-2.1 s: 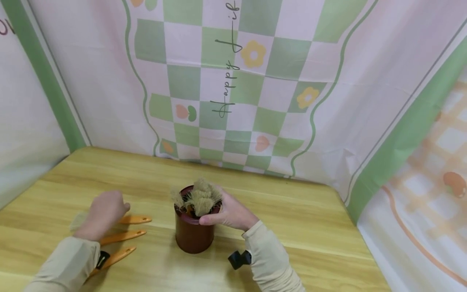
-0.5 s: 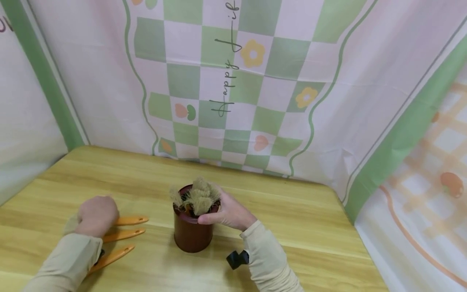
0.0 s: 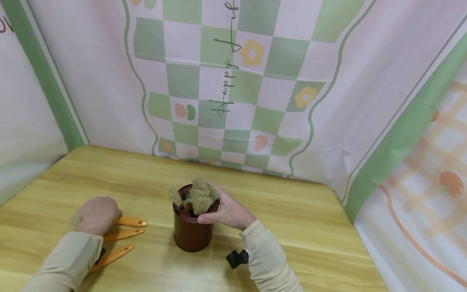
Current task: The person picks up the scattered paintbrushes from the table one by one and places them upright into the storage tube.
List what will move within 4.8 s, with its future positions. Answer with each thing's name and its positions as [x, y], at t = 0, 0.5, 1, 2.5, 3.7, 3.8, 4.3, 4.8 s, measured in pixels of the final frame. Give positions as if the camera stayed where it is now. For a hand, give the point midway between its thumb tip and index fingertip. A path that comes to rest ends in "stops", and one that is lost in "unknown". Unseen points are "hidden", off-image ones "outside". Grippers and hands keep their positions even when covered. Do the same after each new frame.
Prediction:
orange-handled paintbrush: [109, 219] [118, 220] [121, 215] [120, 198] [129, 183] [130, 184] [130, 181] [143, 187]
left hand: [122, 215] [127, 216] [132, 217] [131, 206] [140, 191] [142, 192] [144, 190] [156, 194]

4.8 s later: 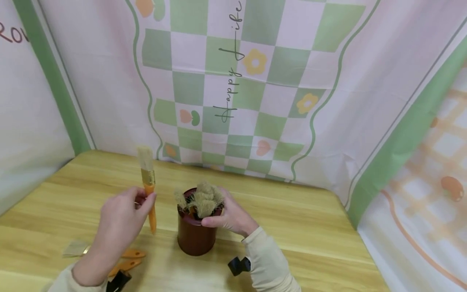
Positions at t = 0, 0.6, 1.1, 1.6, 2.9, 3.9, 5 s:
orange-handled paintbrush: [150, 189] [164, 182] [184, 181] [190, 181] [199, 205] hidden hidden
left hand: [162, 197] [181, 191] [199, 191] [203, 193] [211, 212] [195, 219] [116, 248]

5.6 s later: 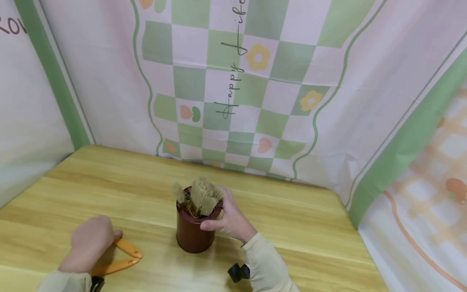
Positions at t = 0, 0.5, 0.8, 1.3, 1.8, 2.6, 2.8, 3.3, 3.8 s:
orange-handled paintbrush: [112, 239] [125, 236] [129, 230] [138, 197] [151, 165] [182, 158] [186, 162] hidden hidden
left hand: [125, 239] [135, 237] [138, 236] [151, 205] [166, 176] [196, 173] [198, 176] [197, 179] [199, 181]

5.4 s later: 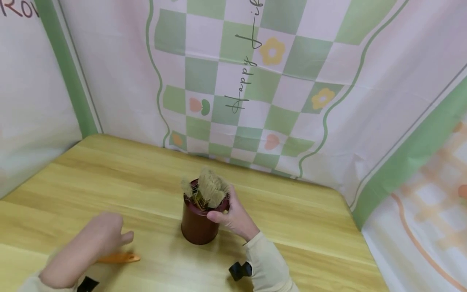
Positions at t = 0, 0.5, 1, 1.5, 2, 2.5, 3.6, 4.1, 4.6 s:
orange-handled paintbrush: [96, 259] [94, 258] [99, 247] [104, 237] [109, 224] [124, 195] [195, 159] [198, 162] [197, 163]
left hand: [135, 237] [119, 255] [120, 248] [117, 240] [121, 228] [134, 202] [206, 169] stops

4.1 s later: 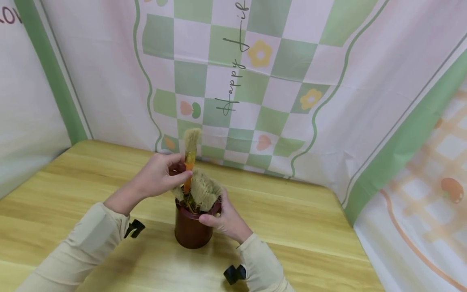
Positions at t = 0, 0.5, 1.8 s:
orange-handled paintbrush: [190, 165] [190, 166] [194, 187]

